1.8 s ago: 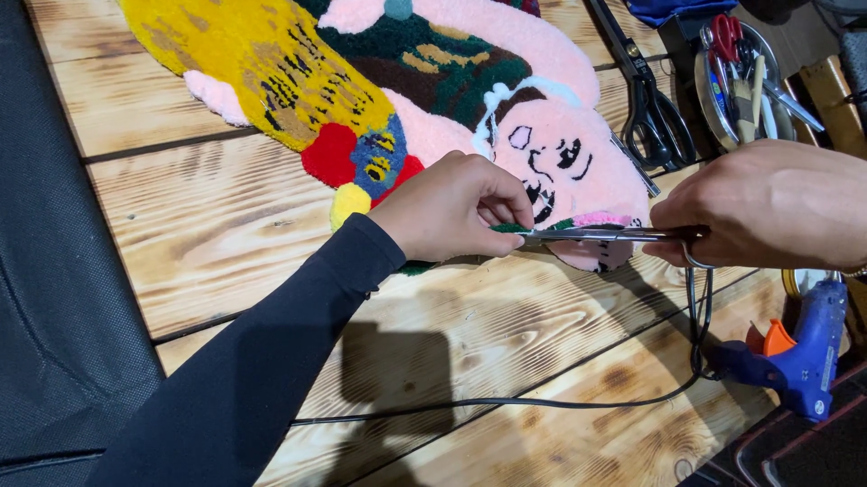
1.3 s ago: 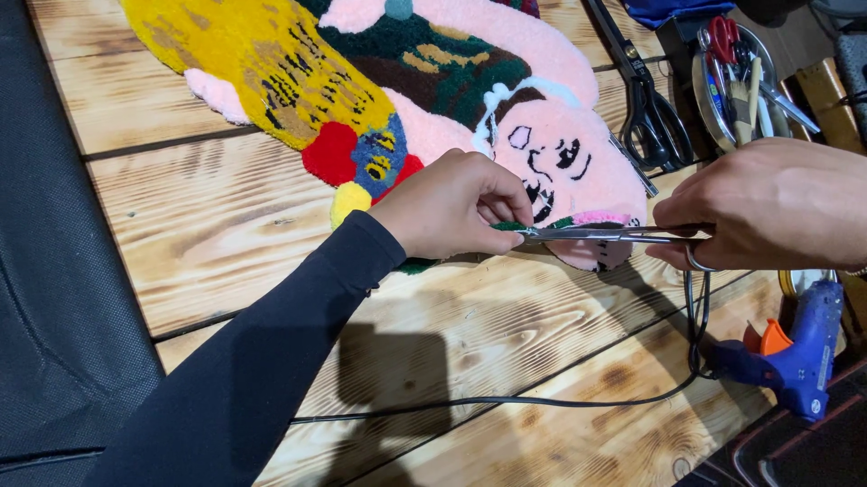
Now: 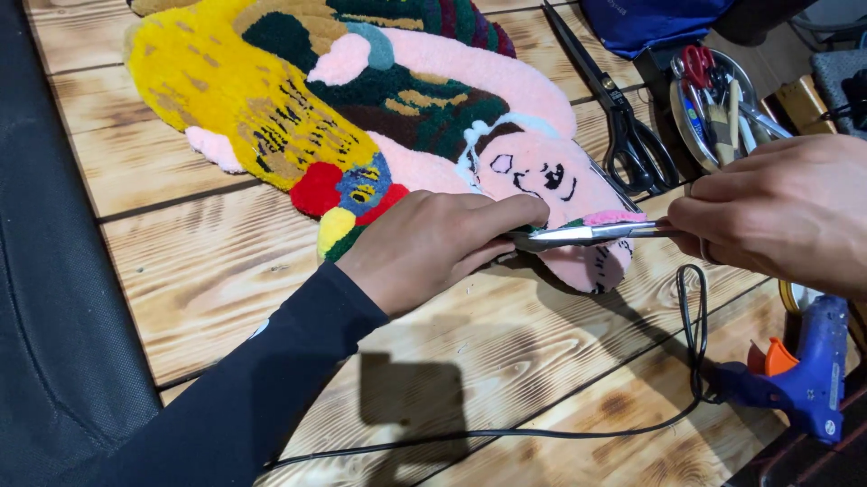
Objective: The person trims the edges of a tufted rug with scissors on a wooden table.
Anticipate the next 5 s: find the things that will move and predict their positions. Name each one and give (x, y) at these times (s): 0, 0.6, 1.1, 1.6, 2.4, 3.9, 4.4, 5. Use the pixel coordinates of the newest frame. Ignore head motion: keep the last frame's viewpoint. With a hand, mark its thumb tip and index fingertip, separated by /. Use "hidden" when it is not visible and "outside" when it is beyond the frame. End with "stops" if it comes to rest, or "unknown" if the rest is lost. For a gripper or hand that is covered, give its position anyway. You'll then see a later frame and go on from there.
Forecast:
silver scissors: (626, 230) (645, 248) (641, 248) (646, 257) (643, 254) (635, 256) (631, 266) (635, 274)
left hand: (513, 255)/(533, 219) (519, 257)/(523, 231) (520, 257)/(520, 234) (523, 259)/(518, 240) (527, 259)/(535, 235) (515, 267)/(525, 241) (509, 276)/(521, 250) (508, 279)/(519, 253)
right hand: (687, 249)/(680, 219) (698, 270)/(715, 244) (724, 268)/(706, 243) (701, 286)/(720, 264) (697, 277)/(719, 255) (713, 284)/(696, 251) (705, 285)/(685, 249) (714, 300)/(686, 261)

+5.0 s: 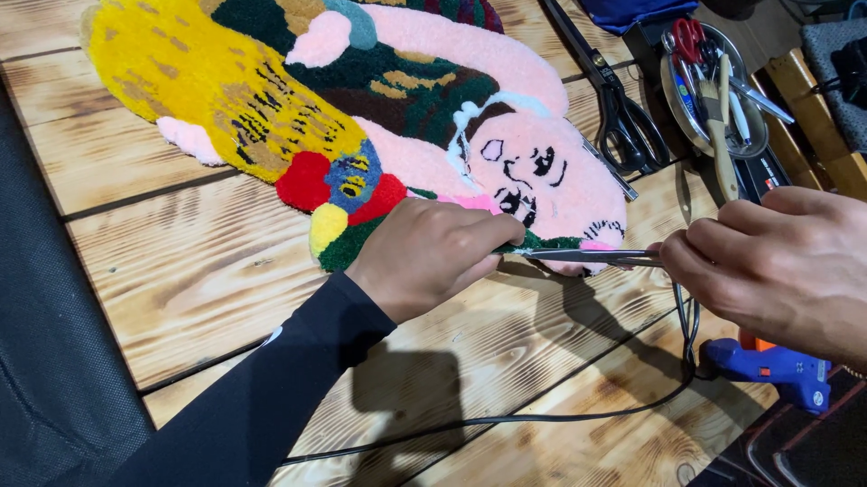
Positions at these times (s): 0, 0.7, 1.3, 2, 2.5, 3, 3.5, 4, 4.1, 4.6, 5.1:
silver scissors: (626, 257) (622, 263) (622, 259) (620, 261) (619, 259) (615, 274) (600, 337) (559, 355) (557, 354) (552, 362) (526, 359)
left hand: (500, 264)/(510, 238) (500, 262)/(511, 237) (501, 258)/(512, 233) (500, 260)/(509, 233) (500, 260)/(509, 233) (501, 259)/(506, 235) (501, 266)/(500, 241) (498, 265)/(498, 255) (497, 265)/(497, 255) (500, 267)/(494, 264) (496, 270)/(498, 266)
right hand: (703, 282)/(676, 243) (703, 294)/(664, 247) (703, 287)/(662, 247) (694, 286)/(663, 258) (697, 282)/(656, 243) (665, 303)/(668, 279) (625, 399)/(679, 384) (545, 394)/(572, 430) (545, 394)/(575, 433) (541, 399)/(564, 444) (507, 390)/(518, 437)

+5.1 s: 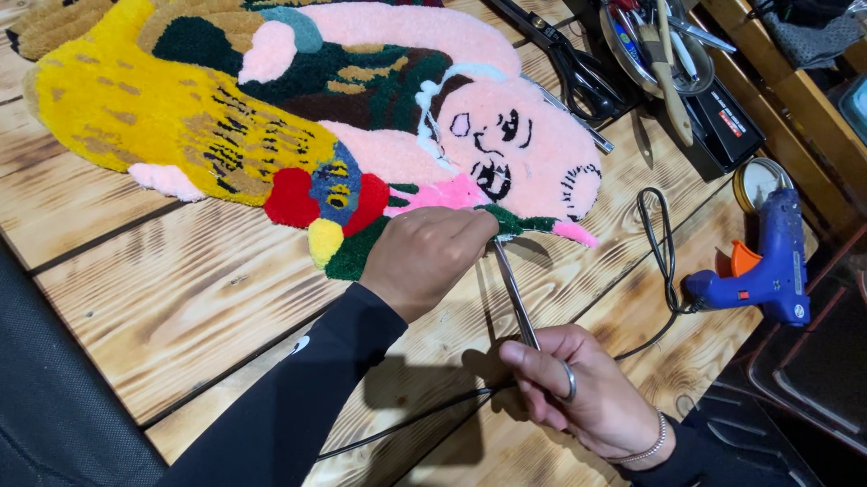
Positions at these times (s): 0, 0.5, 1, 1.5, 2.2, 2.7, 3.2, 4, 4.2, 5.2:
silver scissors: (522, 315) (497, 310) (483, 306) (482, 306) (491, 307) (495, 307) (495, 306) (566, 291) (563, 288) (560, 281)
right hand: (510, 347)/(528, 388) (487, 335)/(484, 379) (465, 327)/(463, 373) (456, 331)/(455, 380) (462, 343)/(481, 383) (470, 346)/(485, 387) (465, 344)/(476, 381) (578, 327)/(609, 348) (579, 324)/(616, 343) (572, 322)/(618, 333)

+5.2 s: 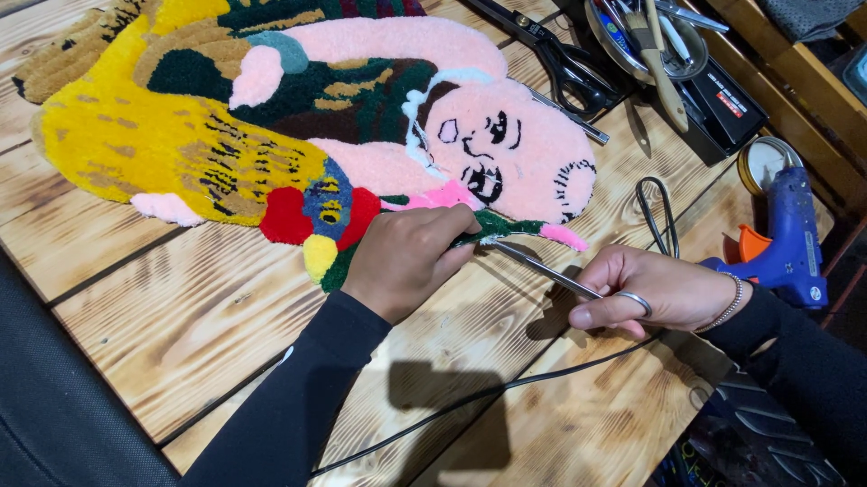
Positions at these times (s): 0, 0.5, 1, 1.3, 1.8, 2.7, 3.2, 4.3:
silver scissors: (562, 280) (572, 285) (486, 211) (487, 216) (480, 218) (532, 146) (535, 154) (561, 252)
left hand: (474, 250)/(467, 230) (477, 248)/(467, 227) (476, 249)/(472, 222) (474, 251)/(471, 225) (473, 249)/(470, 227) (475, 252)/(471, 231) (477, 244)/(488, 223) (478, 239)/(480, 216)
right hand: (576, 321)/(624, 329) (578, 346)/(607, 342) (492, 253)/(491, 220) (496, 261)/(500, 241) (495, 262)/(500, 235) (523, 198)/(525, 182) (536, 220)/(559, 218) (597, 297)/(640, 274)

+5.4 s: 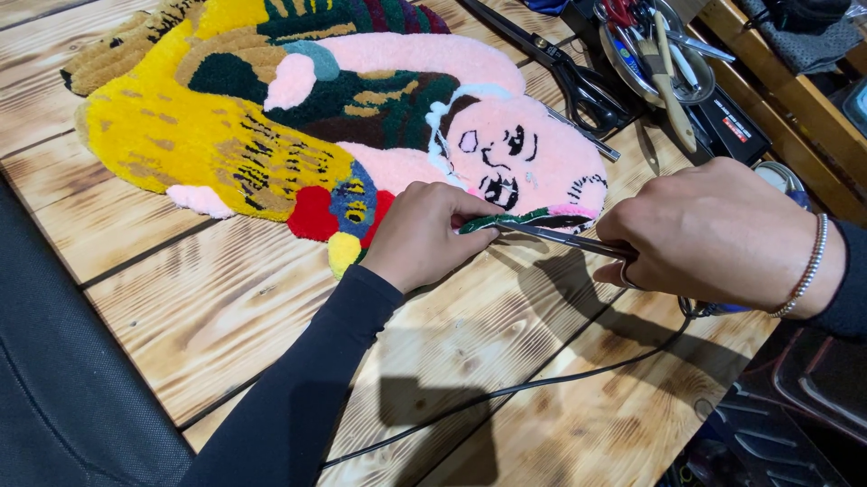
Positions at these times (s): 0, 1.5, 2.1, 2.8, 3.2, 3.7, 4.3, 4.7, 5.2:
silver scissors: (572, 241) (508, 175) (509, 162) (505, 193) (552, 160) (594, 225) (583, 237) stops
right hand: (608, 283)/(628, 253) (521, 215)/(525, 205) (521, 208)/(517, 198) (531, 229)/(526, 219) (555, 222)/(582, 211) (653, 271)/(642, 234) (634, 273)/(641, 240) (635, 265)/(655, 241) (631, 253)/(639, 234)

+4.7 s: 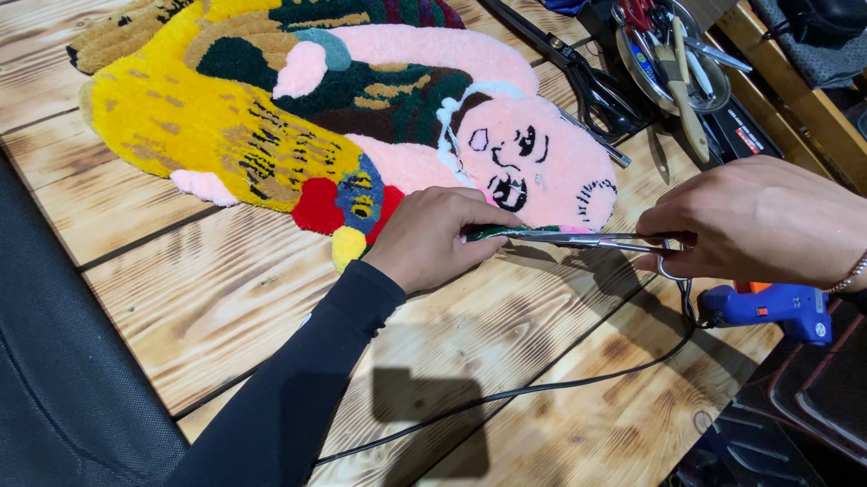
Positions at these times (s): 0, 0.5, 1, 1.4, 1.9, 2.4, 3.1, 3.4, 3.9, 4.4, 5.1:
silver scissors: (596, 239) (595, 237) (594, 236) (595, 236) (595, 242) (592, 239) (592, 241) (592, 239) (591, 239) (594, 239) (560, 177)
left hand: (501, 241)/(515, 224) (502, 241)/(513, 226) (503, 243)/(513, 226) (504, 243)/(513, 226) (504, 242)/(513, 226) (505, 242)/(511, 227) (504, 241)/(512, 228) (504, 242)/(511, 229) (503, 242)/(511, 229) (505, 243)/(510, 227) (502, 246)/(506, 184)
right hand: (648, 273)/(668, 249) (643, 261)/(652, 242) (655, 261)/(638, 244) (661, 255)/(657, 240) (651, 269)/(645, 246) (652, 264)/(643, 240) (636, 270)/(647, 243) (636, 269)/(668, 240) (628, 270)/(644, 243) (624, 270)/(645, 247) (578, 222)/(626, 202)

